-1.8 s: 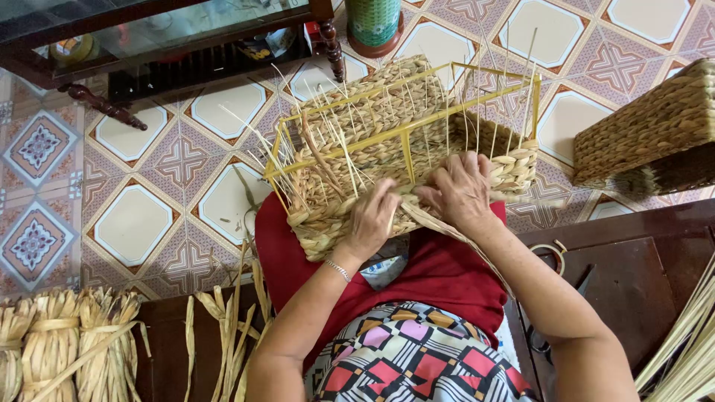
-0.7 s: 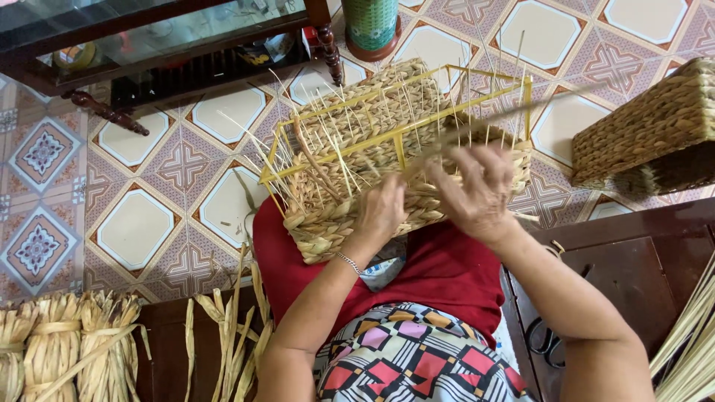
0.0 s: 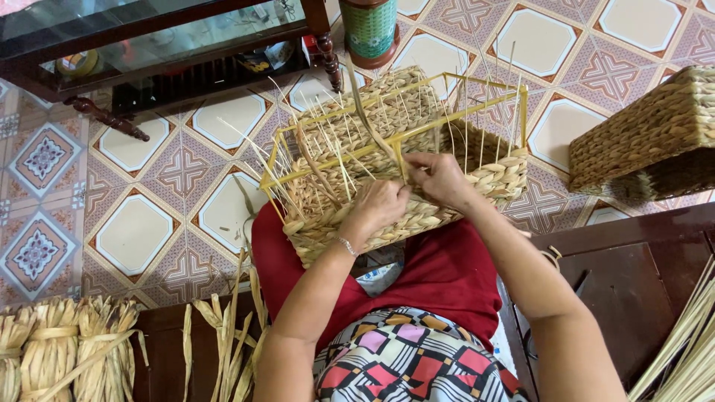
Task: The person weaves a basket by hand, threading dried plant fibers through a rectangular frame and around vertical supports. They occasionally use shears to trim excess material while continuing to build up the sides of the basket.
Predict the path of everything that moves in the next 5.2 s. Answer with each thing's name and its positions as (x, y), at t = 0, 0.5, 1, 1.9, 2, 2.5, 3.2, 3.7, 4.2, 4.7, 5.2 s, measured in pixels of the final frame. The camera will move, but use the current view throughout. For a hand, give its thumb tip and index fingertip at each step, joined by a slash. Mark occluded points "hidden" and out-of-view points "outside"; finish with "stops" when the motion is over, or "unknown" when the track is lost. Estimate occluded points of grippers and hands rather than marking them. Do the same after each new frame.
unfinished woven basket with yellow frame: (391, 175) (395, 172) (378, 169) (362, 187) (362, 187) (366, 176) (368, 180) stops
dried fiber strand: (364, 121) (363, 137) (412, 154) (419, 223) (435, 217) (472, 214) hidden hidden hidden hidden hidden
long dried fiber strand: (187, 351) (187, 351) (187, 351) (187, 351) (187, 351) (187, 351) (187, 351) (187, 351) (187, 351) (180, 378) (184, 383)
left hand: (404, 190)/(399, 203) (281, 202)/(275, 203) (247, 179)/(258, 193) (234, 196)/(238, 205) (235, 195)/(216, 190) (379, 202)/(381, 170) (402, 203)/(397, 201) (379, 200)/(384, 195) (325, 208)/(320, 197) (212, 324)/(184, 321) (203, 329)/(179, 330)
right hand: (411, 169)/(405, 155) (415, 163)/(414, 155) (437, 176)/(418, 157) (448, 227)/(439, 230) (493, 208)/(478, 211) (443, 223)/(447, 218) (449, 191)/(453, 197) (408, 201)/(425, 195) (430, 213)/(449, 211) stops

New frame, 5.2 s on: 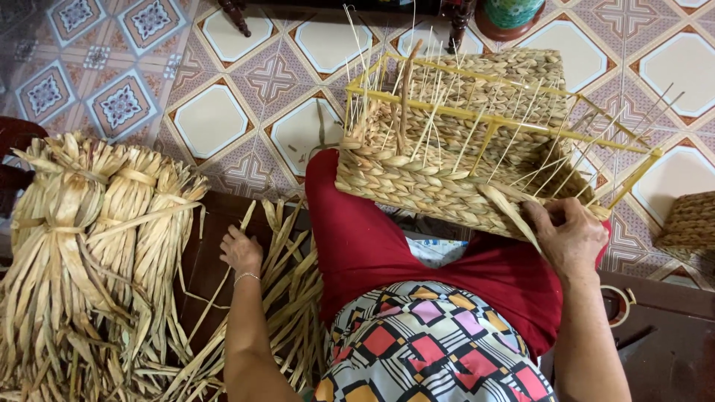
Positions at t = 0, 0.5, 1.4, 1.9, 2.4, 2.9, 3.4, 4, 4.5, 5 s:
long dried fiber strand: (227, 271) (294, 235) (467, 234) (631, 232) (639, 221) (636, 229) (650, 229) (589, 248) hidden hidden
left hand: (253, 234)/(233, 226) (311, 216)/(314, 215) (494, 175)/(497, 163) (483, 194)/(480, 193) (496, 186)/(493, 177) (498, 175)/(507, 165) (498, 184)/(502, 181) (514, 194)/(516, 180) (505, 188)/(499, 187) (505, 176)/(519, 169)

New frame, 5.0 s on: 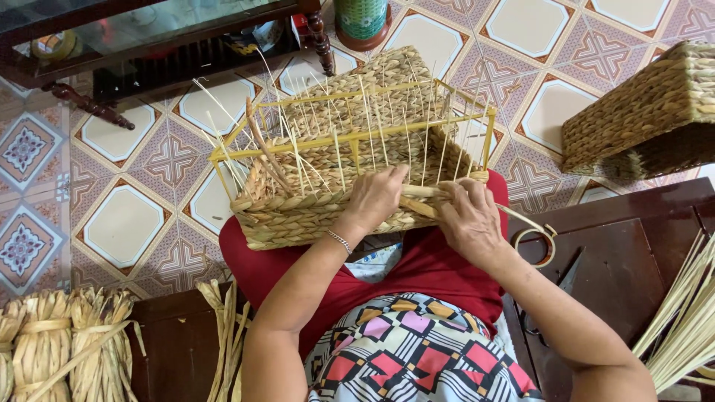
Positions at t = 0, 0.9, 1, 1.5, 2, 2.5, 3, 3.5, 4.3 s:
left hand: (395, 176)/(403, 165) (411, 191)/(408, 186) (413, 197)/(406, 192) (407, 189)/(402, 181) (405, 177)/(410, 170) (409, 183)/(408, 177) (419, 196)/(423, 186) (412, 203)/(409, 197) (421, 189)/(429, 168)
right hand: (437, 218)/(438, 200) (446, 182)/(454, 180) (435, 186)/(450, 183) (416, 190)/(438, 185) (434, 199)/(441, 182) (425, 195)/(423, 177) (435, 203)/(431, 189) (433, 184)/(456, 180) (455, 208)/(457, 195)

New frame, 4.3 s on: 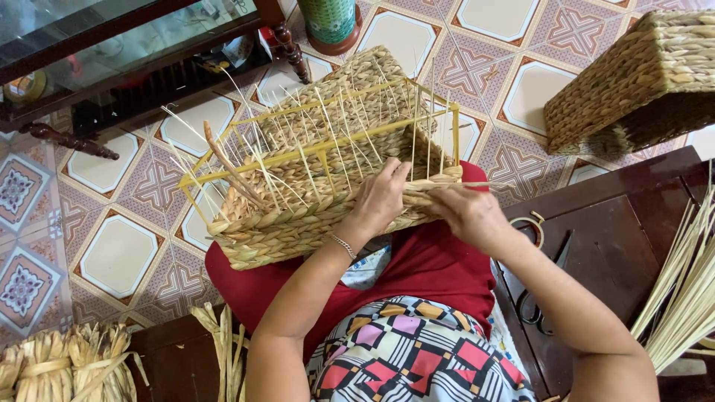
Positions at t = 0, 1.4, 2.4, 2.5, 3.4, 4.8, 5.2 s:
long dried fiber strand: hidden hidden hidden hidden hidden (224, 303) (388, 225)
left hand: (401, 188)/(407, 166) (406, 174)/(402, 171) (434, 202)/(428, 185) (440, 196)/(426, 190) (418, 170)/(410, 151) (226, 315)/(231, 307) (375, 240)/(381, 245)
right hand: (434, 205)/(434, 192) (432, 183)/(451, 185) (451, 168)/(454, 164) (455, 167)/(461, 166) (439, 172)/(456, 174) (449, 167)/(461, 168) (414, 219)/(405, 207)

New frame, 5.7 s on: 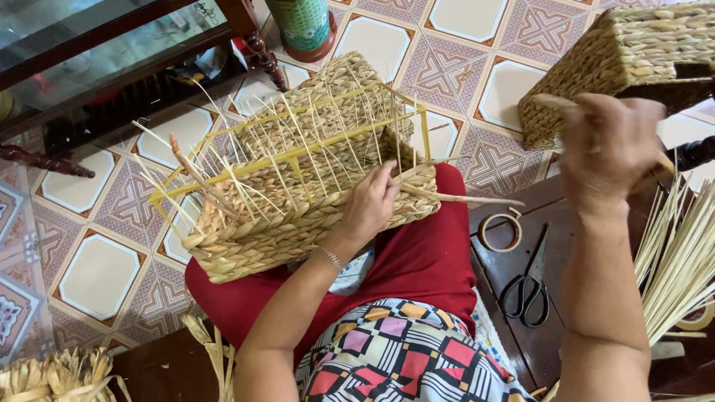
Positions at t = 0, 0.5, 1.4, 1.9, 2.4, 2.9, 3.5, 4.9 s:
long dried fiber strand: (592, 114) (484, 162) (488, 177) (514, 153) (446, 162) (428, 164) (436, 168) hidden
left hand: (398, 185)/(398, 167) (398, 192)/(393, 190) (396, 167)/(401, 154) (414, 183)/(419, 161) (426, 185)/(415, 179) (411, 175)/(409, 169) (337, 217)/(336, 207) (330, 298)/(325, 276)
right hand: (561, 104)/(570, 107) (410, 176)/(423, 167) (436, 193)/(442, 181) (440, 169)/(439, 161) (447, 152)/(449, 160) (427, 165)/(444, 165) (435, 165)/(440, 166) (391, 231)/(374, 228)

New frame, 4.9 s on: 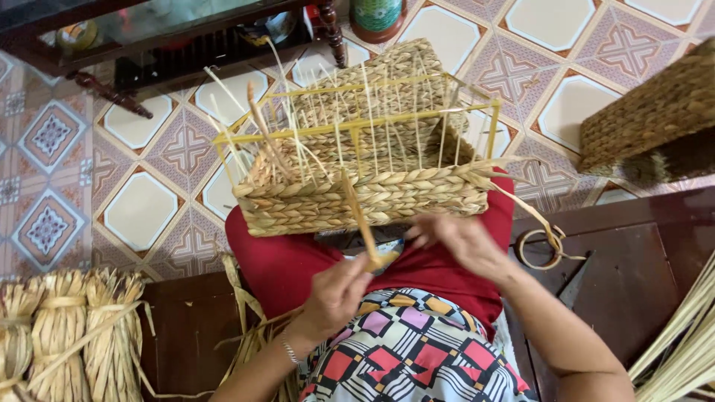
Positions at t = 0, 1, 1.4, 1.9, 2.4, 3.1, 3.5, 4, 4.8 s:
long dried fiber strand: (366, 234) (707, 141) (528, 167) (577, 169) (578, 180) (585, 179) (541, 221) (512, 212) (513, 211)
left hand: (365, 274)/(366, 252) (298, 308)/(282, 290) (451, 190)/(452, 171) (466, 185)/(459, 186) (464, 167)/(461, 161) (475, 173)/(473, 168) (471, 160)/(465, 159) (473, 167)/(470, 173) (477, 159)/(468, 167)
right hand: (438, 222)/(419, 216) (655, 122)/(667, 128) (504, 163)/(508, 162) (481, 174)/(491, 170) (486, 179)/(500, 173) (510, 158)/(510, 148) (480, 169)/(478, 164) (486, 162)/(482, 145) (547, 166)/(540, 167)

